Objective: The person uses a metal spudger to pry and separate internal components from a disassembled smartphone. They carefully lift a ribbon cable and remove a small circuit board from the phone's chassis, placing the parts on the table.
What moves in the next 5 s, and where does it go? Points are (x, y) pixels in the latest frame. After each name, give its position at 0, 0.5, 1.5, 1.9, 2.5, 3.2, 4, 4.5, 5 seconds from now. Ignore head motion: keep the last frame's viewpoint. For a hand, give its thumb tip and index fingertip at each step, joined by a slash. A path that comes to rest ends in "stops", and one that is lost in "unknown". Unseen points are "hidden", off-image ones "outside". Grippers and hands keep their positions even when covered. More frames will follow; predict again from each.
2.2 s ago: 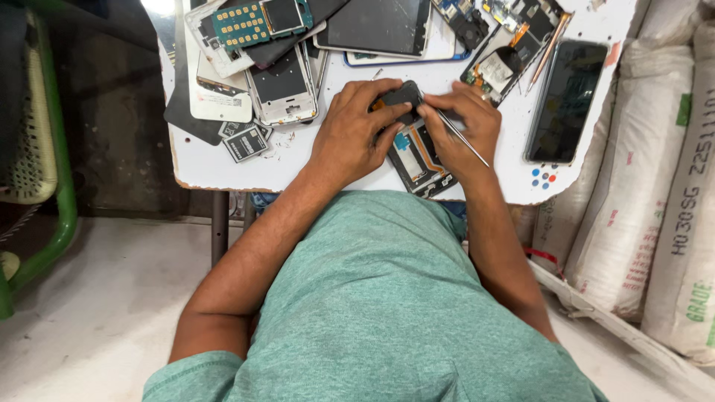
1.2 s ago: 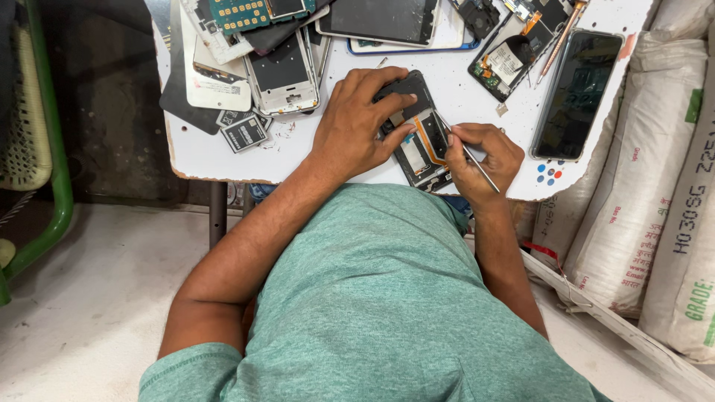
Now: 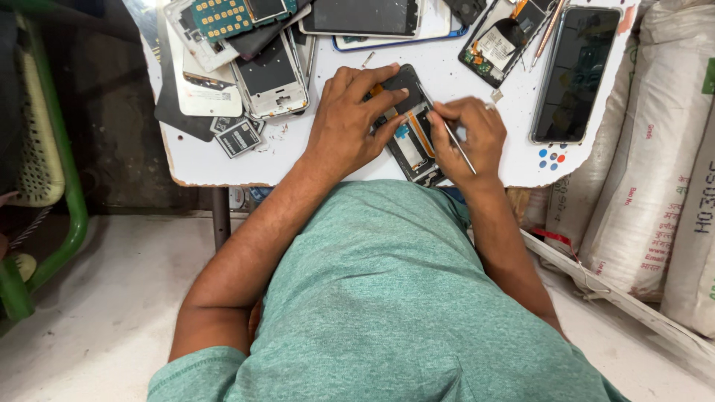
metal tweezers (prying tool): (451, 136) (459, 162) (485, 205) (461, 146) (450, 118) (507, 152) (456, 149) (460, 152) (455, 146)
right hand: (431, 115)/(440, 114) (440, 134)/(446, 134) (466, 183)/(474, 183) (438, 124)/(446, 124) (425, 109)/(435, 98) (485, 126)/(498, 132) (443, 128)/(445, 113) (441, 131)/(445, 128) (436, 122)/(439, 119)

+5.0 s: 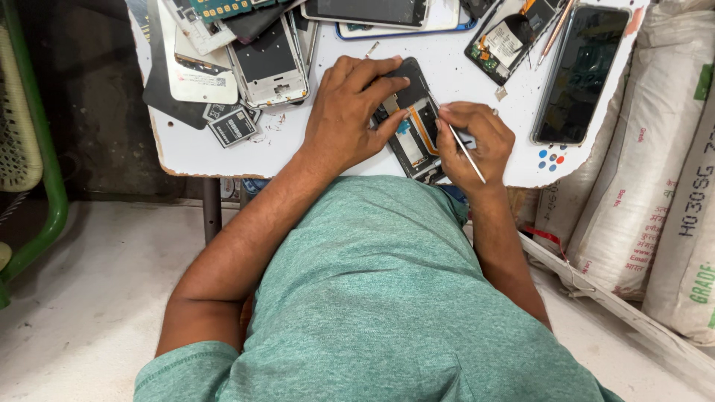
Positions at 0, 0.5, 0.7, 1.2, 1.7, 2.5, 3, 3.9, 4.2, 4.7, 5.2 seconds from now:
black phone chassis with orange ribbon cable: (414, 119) (414, 120) (414, 122) (416, 124) (413, 121) (416, 114) (275, 103) (360, 134) (366, 127) (376, 136) (387, 129)
metal tweezers (prying tool): (460, 144) (453, 128) (464, 160) (451, 118) (453, 108) (536, 148) (485, 165) (518, 164) (485, 162) (495, 151) (518, 145)
left hand: (405, 117)/(402, 84) (404, 120)/(403, 85) (405, 121)/(403, 85) (403, 120)/(403, 82) (402, 123)/(399, 88) (407, 113)/(400, 91) (216, 44)/(189, 27) (398, 86)/(412, 63) (414, 86)/(430, 68) (427, 112)/(443, 108) (427, 131)/(457, 78)
right hand: (441, 119)/(445, 116) (436, 109)/(441, 107) (448, 136)/(450, 135) (432, 95)/(436, 93) (425, 84)/(429, 81) (526, 129)/(516, 117) (436, 169)/(471, 143) (501, 142)/(507, 137) (444, 155)/(486, 137) (487, 118)/(497, 116) (509, 114)/(518, 102)

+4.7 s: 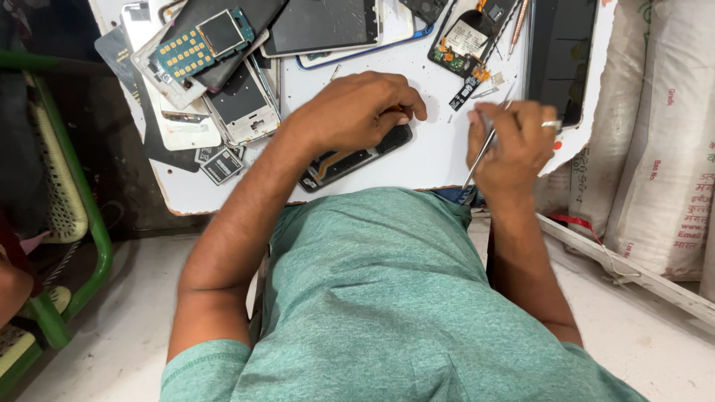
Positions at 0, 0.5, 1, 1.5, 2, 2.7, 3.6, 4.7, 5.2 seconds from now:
black phone chassis with orange ribbon cable: (355, 152) (365, 144) (374, 137) stops
metal tweezers (prying tool): (485, 147) (508, 138) (468, 179) (457, 178) (446, 173) (460, 168) (448, 175) (452, 170) (457, 150)
left hand: (402, 121)/(418, 114) (407, 139)/(425, 83) (407, 165)/(407, 93) (412, 158)/(392, 83) (415, 156)/(389, 82) (413, 153)/(383, 80) stops
right hand: (472, 115)/(481, 111) (493, 108)/(500, 94) (455, 159)/(462, 143) (437, 157)/(442, 153) (429, 147)/(437, 144) (443, 153)/(448, 143) (434, 152)/(439, 148) (437, 147)/(442, 146) (431, 129)/(433, 126)

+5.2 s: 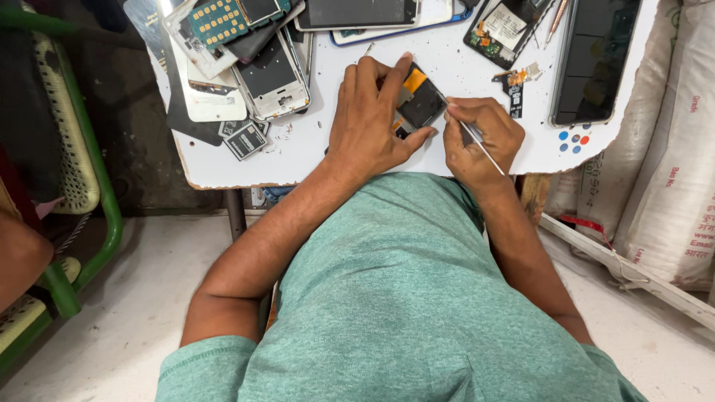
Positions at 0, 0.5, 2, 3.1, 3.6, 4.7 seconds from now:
black phone chassis with orange ribbon cable: (387, 122) (386, 124) (406, 153) stops
metal tweezers (prying tool): (474, 137) (473, 156) (474, 146) (469, 137) (467, 137) (476, 127)
left hand: (430, 137)/(405, 59) (430, 132)/(404, 56) (414, 122)/(403, 83) stops
right hand: (449, 115)/(452, 111) (453, 131)/(459, 128) (446, 121)/(453, 114) (440, 109)/(442, 99) (446, 115)/(447, 102) (449, 110)/(454, 101)

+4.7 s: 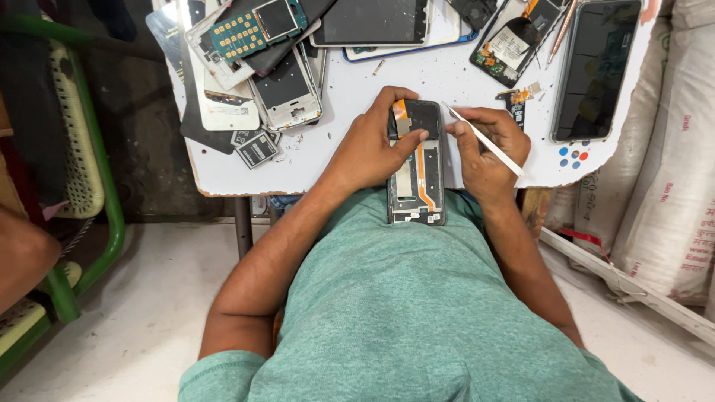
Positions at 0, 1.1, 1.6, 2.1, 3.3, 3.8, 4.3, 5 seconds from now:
metal tweezers (prying tool): (484, 140) (480, 127) (486, 127) (483, 146) (481, 117) (480, 118) (478, 126) (478, 156)
right hand: (458, 122)/(463, 114) (445, 110)/(451, 106) (454, 111)/(456, 106) (461, 131)/(463, 119) (450, 105)/(447, 105) (445, 107)/(441, 108) (444, 115)/(444, 112) (454, 146)/(461, 136)

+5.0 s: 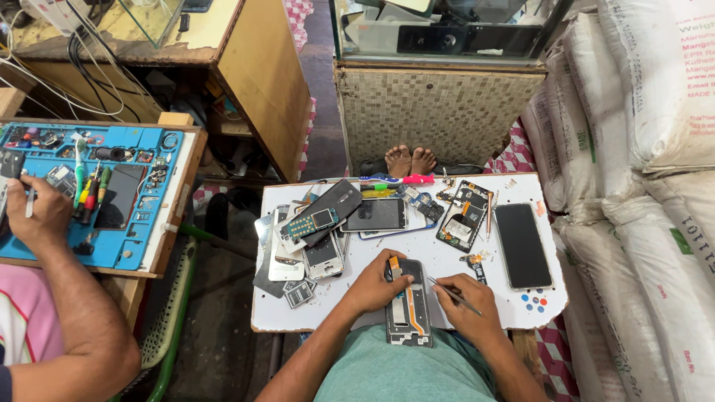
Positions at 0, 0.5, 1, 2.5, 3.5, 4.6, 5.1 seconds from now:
right hand: (436, 289)/(440, 282) (439, 294)/(436, 282) (439, 288)/(440, 277) (439, 288)/(440, 276) (439, 292)/(439, 278) (563, 244)/(558, 255) (559, 244)/(558, 255)

